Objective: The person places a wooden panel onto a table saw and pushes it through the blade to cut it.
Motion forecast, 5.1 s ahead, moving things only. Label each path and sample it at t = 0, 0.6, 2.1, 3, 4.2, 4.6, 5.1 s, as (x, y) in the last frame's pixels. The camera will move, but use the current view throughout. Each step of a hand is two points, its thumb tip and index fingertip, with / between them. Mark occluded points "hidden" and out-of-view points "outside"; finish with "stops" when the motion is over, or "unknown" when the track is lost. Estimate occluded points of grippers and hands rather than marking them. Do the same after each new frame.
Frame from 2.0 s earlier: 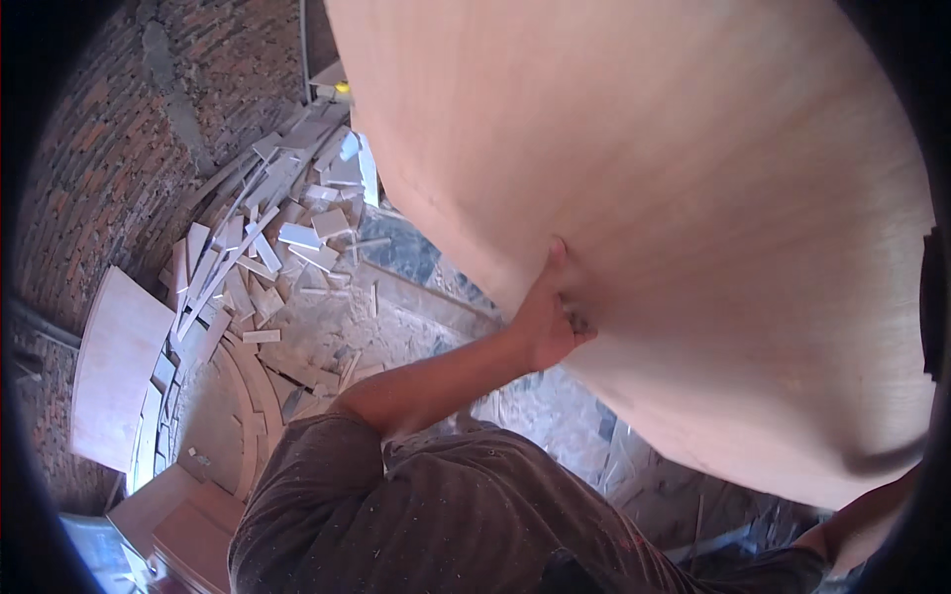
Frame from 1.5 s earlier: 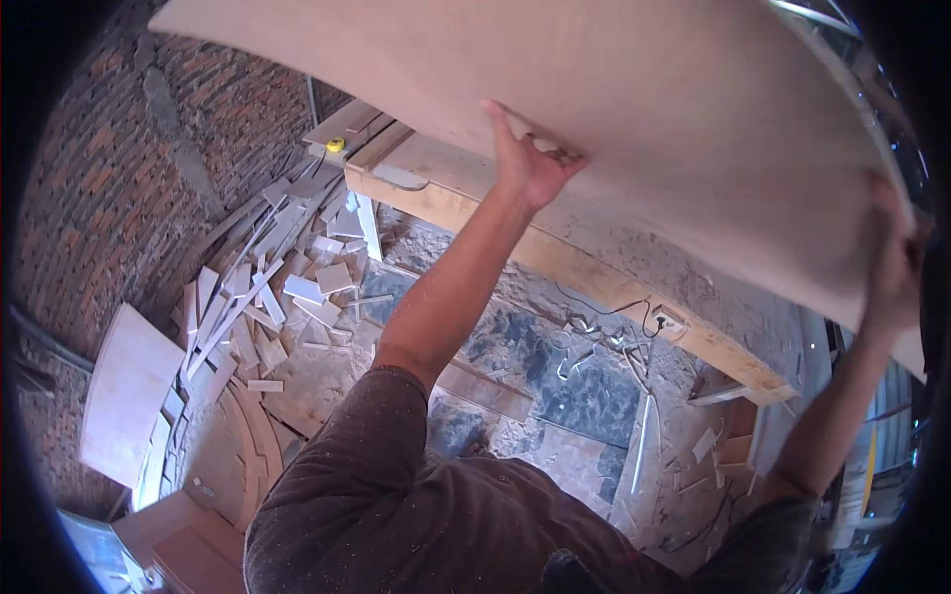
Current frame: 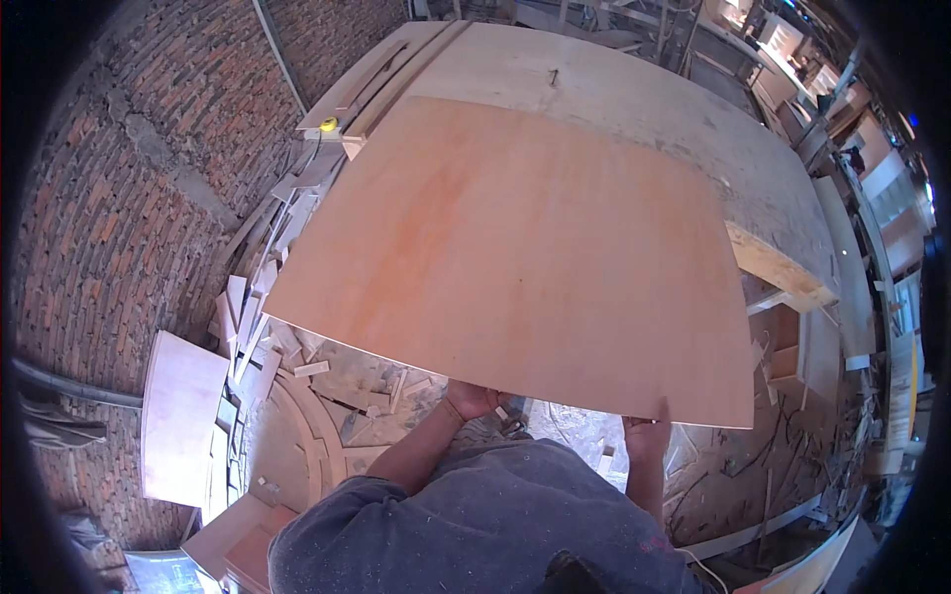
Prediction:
large plywood panel: (528, 252) (511, 243) (510, 185) (527, 190) (472, 184) (479, 154) (487, 133)
left hand: (472, 349)/(509, 353) (347, 335)/(373, 346) (367, 269)/(382, 281) (321, 295)/(345, 299) (352, 298)/(371, 299) (336, 251)/(357, 254) (320, 209)/(346, 215)
right hand: (669, 403)/(654, 388) (642, 393)/(636, 390) (622, 325)/(616, 331) (689, 330)/(677, 336) (626, 304)/(618, 301) (687, 247)/(674, 250) (711, 222)/(697, 223)

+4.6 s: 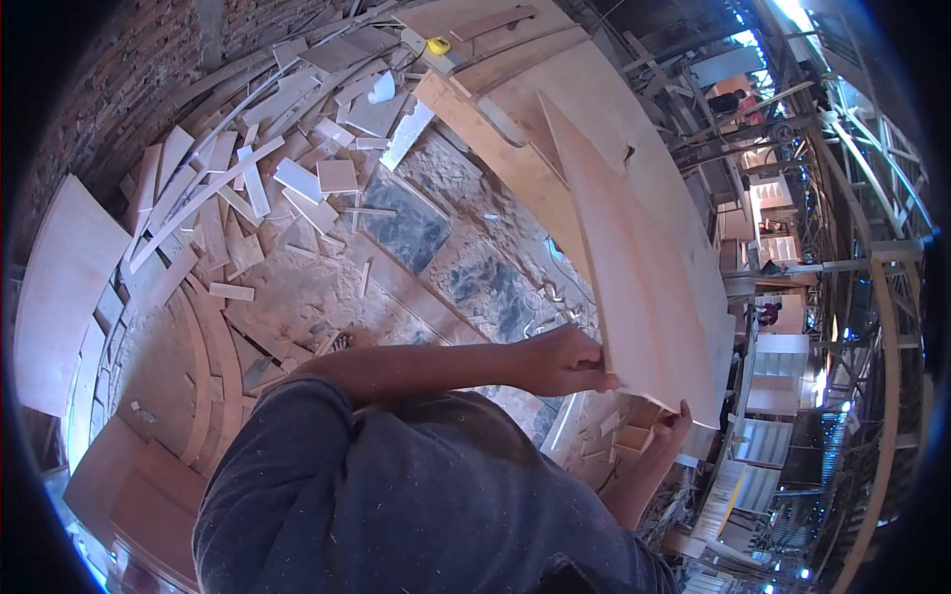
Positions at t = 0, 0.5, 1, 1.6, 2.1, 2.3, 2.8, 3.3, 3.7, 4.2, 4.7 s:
large plywood panel: (642, 282) (661, 277) (644, 268) (591, 265) (578, 273) (594, 290) (587, 300) (603, 305) (641, 343) (682, 379) (669, 333)
left hand: (611, 387)/(603, 381) (657, 374)/(643, 368) (611, 381)/(604, 374) (470, 312)/(485, 346) (389, 333)/(399, 345) (437, 353)/(447, 364) (459, 312)/(463, 318) (418, 273)/(421, 285) (450, 347)/(451, 352) (663, 408)/(650, 403) (670, 394)/(665, 387)
right hand: (686, 401)/(678, 398) (706, 396)/(699, 393) (687, 401)/(680, 395) (602, 397)/(596, 397) (543, 387)/(538, 384) (538, 392)/(533, 384) (560, 429)/(550, 422) (619, 420)/(612, 414) (628, 434)/(622, 427) (674, 436)/(670, 425) (667, 405)/(662, 393)

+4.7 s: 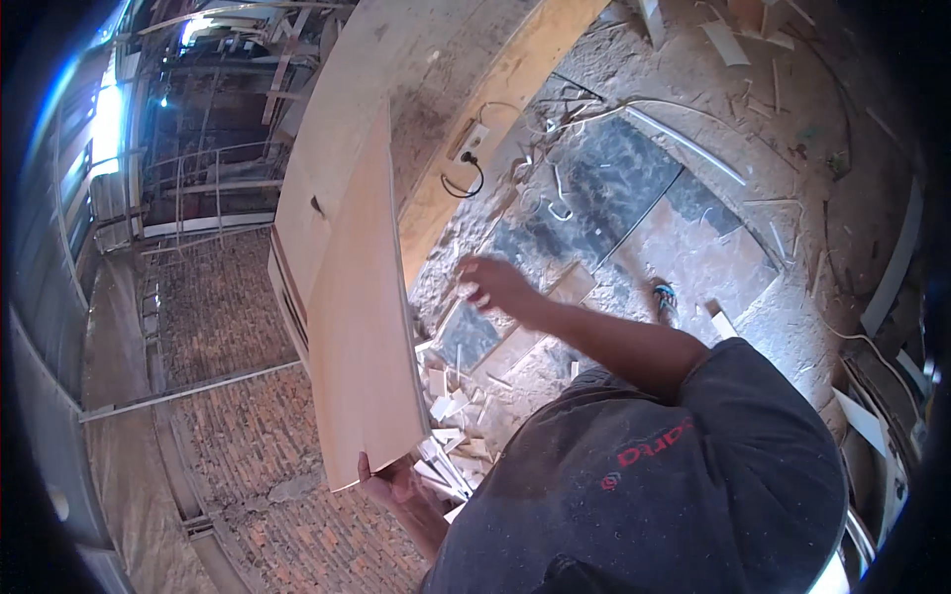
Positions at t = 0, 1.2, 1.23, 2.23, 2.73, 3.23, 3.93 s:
large plywood panel: (361, 319) (406, 356) (406, 358) (389, 332) (380, 305) (369, 283) (350, 249)
left hand: (359, 465)/(365, 450) (442, 462)/(458, 447) (440, 459)/(455, 445) (426, 431)/(436, 428) (416, 419)/(426, 415) (401, 399)/(410, 394) (380, 359)/(387, 354)
right hand: (457, 295)/(448, 288) (593, 326)/(595, 315) (594, 324)/(597, 313) (564, 300)/(574, 290) (535, 283)/(546, 277) (499, 259)/(510, 251) (463, 207)/(475, 202)

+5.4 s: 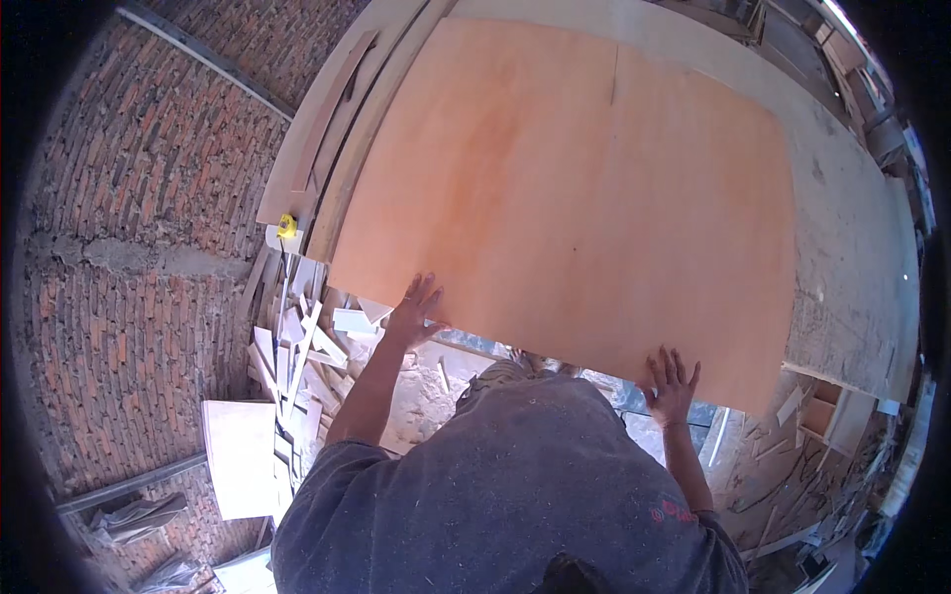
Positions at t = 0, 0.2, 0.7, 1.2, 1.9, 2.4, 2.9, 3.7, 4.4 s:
large plywood panel: (572, 193) (583, 180) (595, 143) (602, 131) (597, 99) (608, 83) (605, 72) (622, 81) (626, 74)
left hand: (449, 329)/(442, 288) (453, 313)/(446, 271) (461, 275)/(455, 233) (466, 243)/(459, 203) (487, 200)/(481, 163) (491, 166)/(486, 133) (500, 144)/(495, 113) (500, 127)/(497, 99) (503, 110)/(499, 84)
right hand: (643, 383)/(654, 356) (647, 368)/(660, 340) (659, 328)/(669, 302) (666, 292)/(672, 265) (680, 252)/(681, 225) (685, 215)/(685, 187) (688, 192)/(687, 165) (687, 172)/(687, 152) (685, 153)/(685, 133)

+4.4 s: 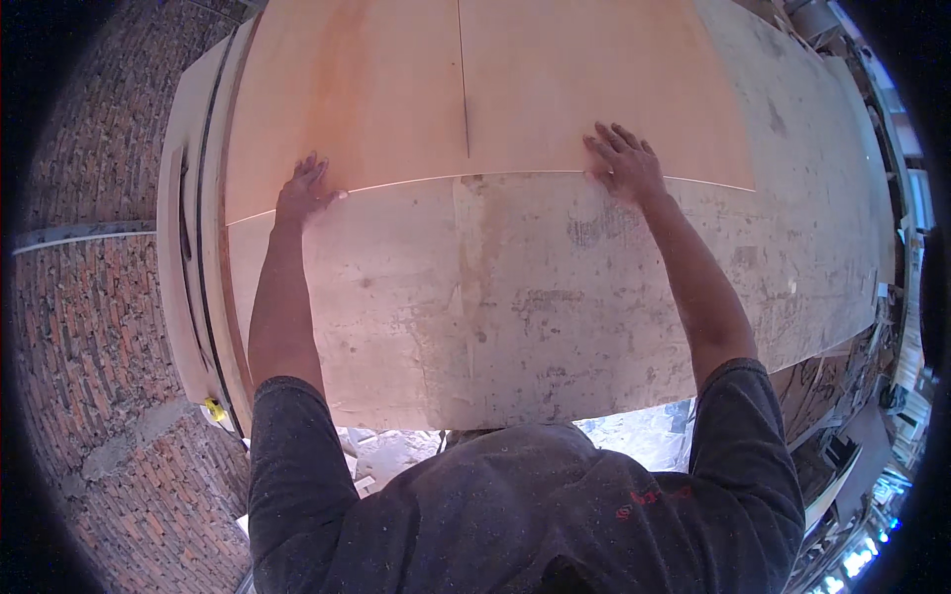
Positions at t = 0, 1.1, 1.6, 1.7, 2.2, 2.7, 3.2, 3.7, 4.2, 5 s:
large plywood panel: (483, 74) (476, 64) (598, 70) (599, 67) (595, 46) (594, 39) (606, 35) stops
narrow plywood piece: hidden hidden (367, 48) (369, 44) (372, 16) outside outside outside (216, 20) outside
left hand: (341, 195)/(324, 158) (334, 180)/(317, 146) (344, 146)/(330, 114) (347, 140)/(333, 108) (348, 122)/(329, 88) (339, 114)/(329, 87) (314, 67)/(314, 31) (257, 66)/(260, 43) (108, 322)/(95, 310) outside
right hand: (595, 169)/(589, 137) (578, 151)/(573, 120) (595, 160)/(592, 127) (602, 162)/(599, 129) (613, 159)/(614, 124) (609, 161)/(614, 126) (609, 160)/(616, 126) (607, 162)/(614, 126) (599, 152)/(607, 119) unknown

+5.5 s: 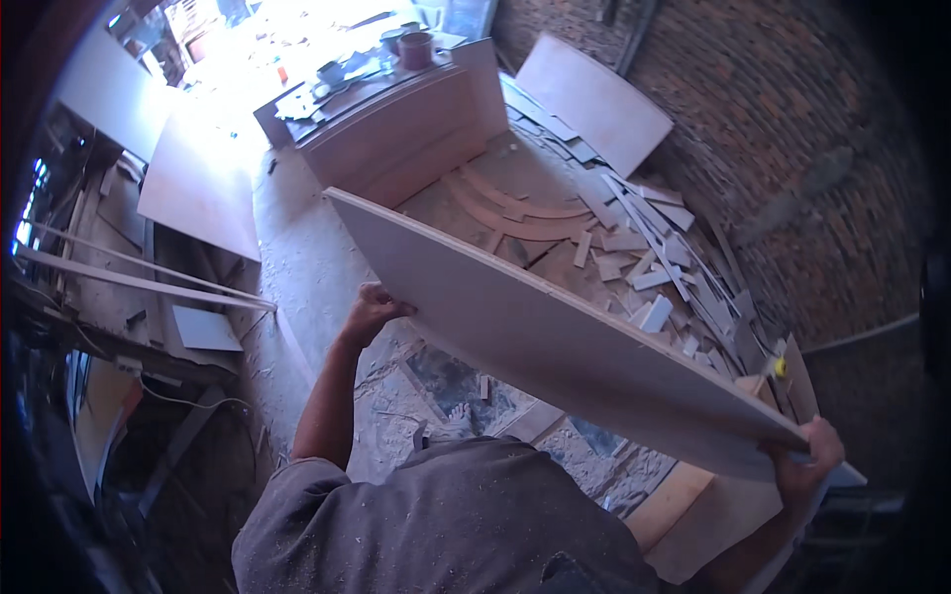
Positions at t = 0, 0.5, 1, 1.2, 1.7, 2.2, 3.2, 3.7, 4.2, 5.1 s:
narrow plywood piece: (572, 356) (543, 196) (480, 126) (442, 110) (390, 113) (393, 126) (360, 150) hidden hidden hidden
left hand: (412, 310)/(415, 298) (416, 258)/(406, 270) (374, 195)/(403, 223) (355, 173)/(388, 199) (316, 219)/(321, 238) (445, 253)/(468, 278) (429, 226)/(448, 241) (415, 346)/(432, 339) (455, 330)/(457, 321) (565, 508)/(577, 506)
right hand: (772, 446)/(805, 440) (691, 229)/(710, 218) (542, 119)/(554, 110) (497, 100)/(505, 91) (424, 96)/(426, 92) (412, 110)/(413, 111) (392, 151)/(393, 149) (331, 226)/(335, 222) (280, 320)/(279, 318) (395, 577)/(395, 572)

